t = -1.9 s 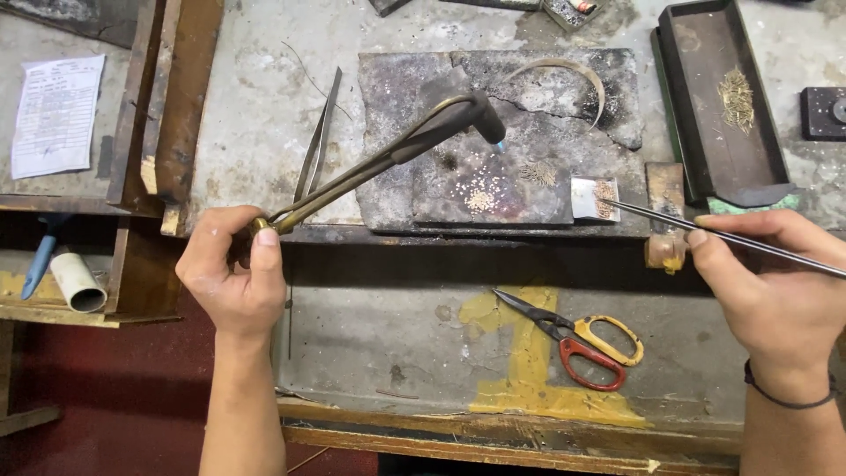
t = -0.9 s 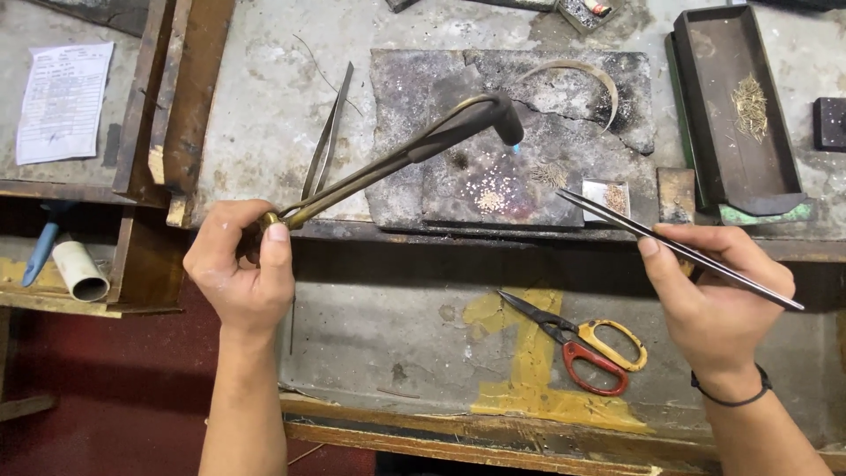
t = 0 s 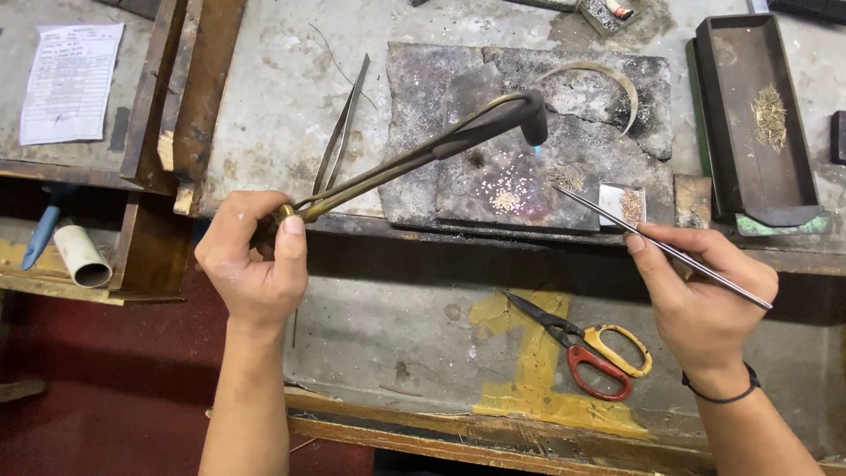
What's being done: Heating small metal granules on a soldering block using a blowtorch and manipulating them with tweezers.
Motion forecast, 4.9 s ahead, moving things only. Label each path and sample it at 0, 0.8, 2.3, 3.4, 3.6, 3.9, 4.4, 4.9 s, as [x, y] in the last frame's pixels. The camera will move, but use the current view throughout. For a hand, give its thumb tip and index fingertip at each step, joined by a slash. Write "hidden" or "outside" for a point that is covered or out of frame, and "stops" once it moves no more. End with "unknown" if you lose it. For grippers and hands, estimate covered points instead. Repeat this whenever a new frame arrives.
long steel tweezers: [662, 247] [637, 246] [628, 244] [735, 246] [748, 247] [740, 246] [705, 251] [680, 238]
left hand: [288, 217]/[289, 205] [302, 214]/[301, 206] [308, 214]/[305, 204] [285, 212]/[283, 205] stops
right hand: [639, 232]/[649, 225] [615, 233]/[627, 231] [609, 232]/[622, 228] [730, 246]/[747, 240] [733, 240]/[747, 238] [722, 240]/[737, 239] [680, 235]/[689, 229] [662, 225]/[669, 217]

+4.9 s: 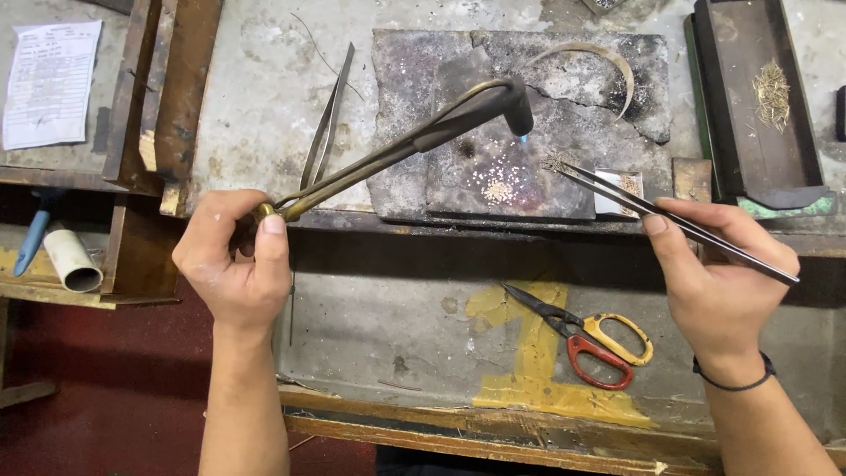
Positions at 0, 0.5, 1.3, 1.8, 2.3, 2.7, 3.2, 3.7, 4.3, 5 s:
brass blowtorch: [393, 149] [393, 150] [394, 151] [392, 150] [388, 150] [390, 155] [401, 162] [401, 160] [409, 163] [412, 163]
long steel tweezers: [678, 223] [690, 240] [685, 237] [683, 241] [686, 232] [687, 235] [670, 239] [662, 232] [653, 233] [647, 234]
left hand: [269, 216]/[268, 204] [270, 216]/[268, 205] [271, 217]/[271, 203] [269, 216]/[270, 204] [263, 216]/[265, 205] [264, 215]/[266, 206] [277, 214]/[278, 206] [276, 214]/[277, 204] [288, 213]/[287, 204] [293, 212]/[291, 203]
right hand: [659, 211]/[666, 203] [665, 224]/[674, 218] [660, 217]/[669, 214] [658, 222]/[665, 219] [662, 217]/[667, 213] [660, 221]/[668, 216] [642, 224]/[650, 219] [640, 220]/[646, 216] [633, 219]/[642, 213] [627, 222]/[640, 218]

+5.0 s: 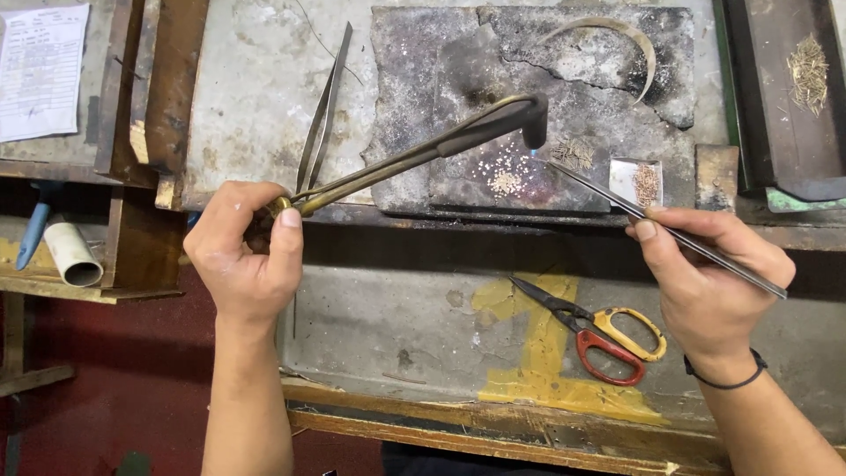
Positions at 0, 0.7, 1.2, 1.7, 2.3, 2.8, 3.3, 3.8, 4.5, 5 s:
brass blowtorch: [412, 155] [413, 156] [414, 157] [395, 143] [394, 143] [392, 141] [393, 143] [393, 145] [406, 151] [406, 151]
long steel tweezers: [666, 229] [661, 225] [661, 227] [668, 227] [779, 228] [728, 227] [724, 231] [702, 240] [647, 235] [639, 235]
left hand: [286, 208]/[286, 198] [286, 209]/[285, 200] [285, 210]/[285, 200] [265, 210]/[266, 200] [263, 212]/[263, 202] [258, 212]/[261, 200] [260, 214]/[260, 201] [259, 214]/[262, 204] [275, 211]/[276, 198] [277, 211]/[277, 198]
right hand: [644, 216]/[659, 211] [639, 212]/[653, 207] [638, 213]/[654, 208] [647, 215]/[659, 208] [758, 221]/[778, 213] [697, 211]/[703, 207] [694, 211]/[700, 211] [673, 224]/[679, 219] [627, 224]/[638, 214] [619, 223]/[632, 217]

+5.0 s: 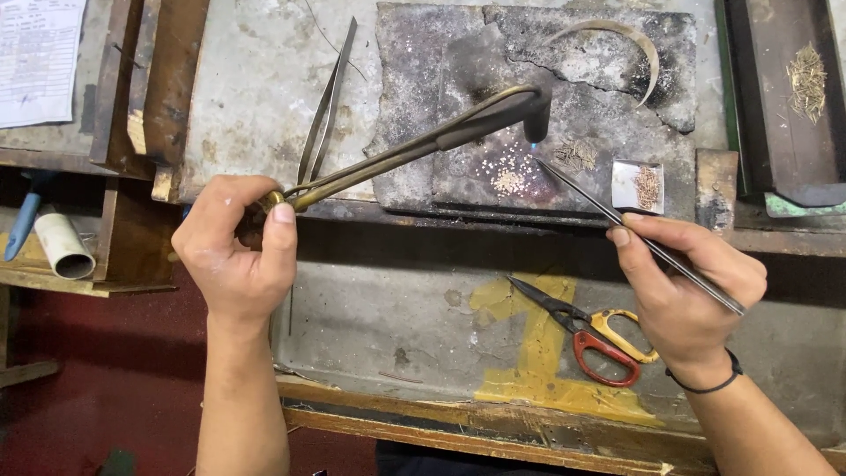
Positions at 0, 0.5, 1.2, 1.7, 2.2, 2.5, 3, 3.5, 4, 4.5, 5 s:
brass blowtorch: [411, 148] [410, 148] [420, 161] [424, 160] [423, 159] [424, 163] [426, 161] [418, 157] [397, 142] stops
long steel tweezers: [640, 237] [646, 238] [655, 244] [656, 245] [659, 246] [661, 248] [660, 247] [659, 247] [779, 246] [748, 249] [715, 243]
left hand: [279, 205]/[279, 192] [277, 205]/[276, 192] [289, 207]/[286, 197] [295, 207]/[292, 196] [294, 208]/[291, 198] [294, 207]/[292, 197] [296, 207]/[294, 197] [287, 208]/[286, 196] [263, 207]/[264, 194] stops
right hand: [621, 224]/[634, 219] [628, 226]/[641, 220] [633, 231]/[649, 228] [637, 231]/[649, 228] [637, 230]/[650, 230] [638, 233]/[651, 230] [638, 233]/[652, 231] [637, 234]/[650, 231] [763, 237]/[780, 233] [722, 236]/[737, 229] [690, 219]/[692, 220]

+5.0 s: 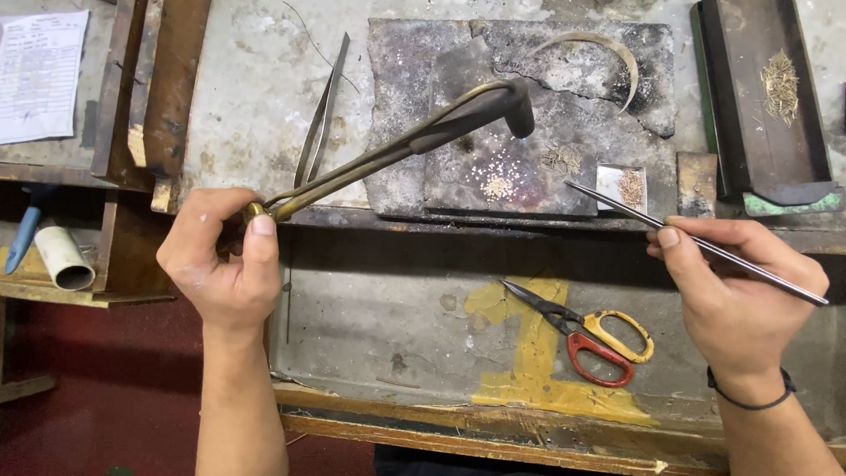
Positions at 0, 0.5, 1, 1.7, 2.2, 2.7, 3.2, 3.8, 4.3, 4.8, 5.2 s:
brass blowtorch: [390, 152] [390, 153] [400, 155] [407, 160] [406, 161] [406, 159] [408, 162] [405, 158] [388, 147] [395, 149] [400, 152]
long steel tweezers: [695, 242] [714, 255] [634, 241] [633, 240] [632, 240] [628, 238] [628, 238] [625, 237] [759, 235] [758, 228] [759, 245]
left hand: [258, 216]/[259, 204] [259, 216]/[260, 204] [276, 212]/[275, 201] [283, 210]/[281, 201] [283, 210]/[282, 202] [282, 212]/[280, 201] [283, 213]/[281, 203] [278, 215]/[275, 201] [260, 214]/[258, 202] [262, 217]/[260, 205] [267, 220]/[268, 207]
right hand: [671, 220]/[673, 220] [684, 236]/[701, 233] [614, 227]/[623, 224] [615, 225]/[626, 225] [612, 226]/[623, 224] [610, 225]/[620, 222] [610, 224]/[620, 222] [609, 226]/[618, 223] [754, 230]/[766, 225] [758, 225]/[772, 214] [704, 228]/[735, 215]

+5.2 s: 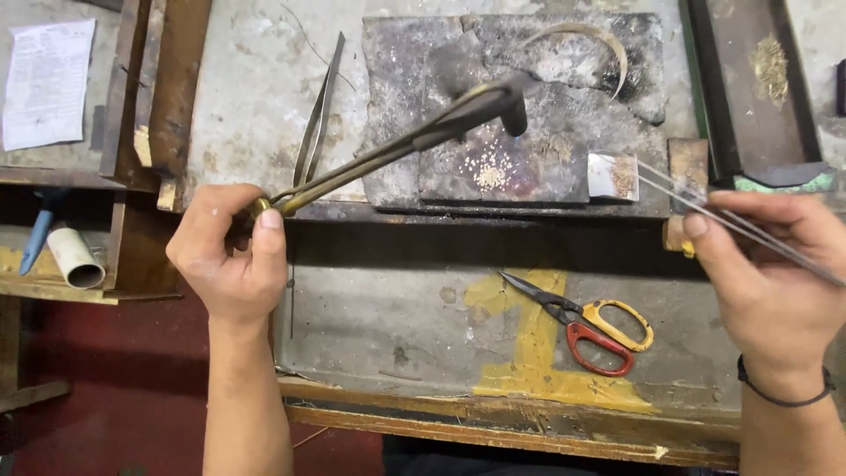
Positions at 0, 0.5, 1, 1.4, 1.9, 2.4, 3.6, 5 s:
long steel tweezers: [747, 227] [698, 240] [696, 236] [658, 238] [645, 239] [641, 237] [632, 236] [746, 221]
right hand: [693, 213]/[724, 198] [666, 217]/[680, 215] [663, 216]/[675, 214] [630, 223]/[642, 220] [619, 225]/[633, 223] [617, 222]/[631, 223] [609, 222]/[622, 221] [723, 207]/[737, 206]

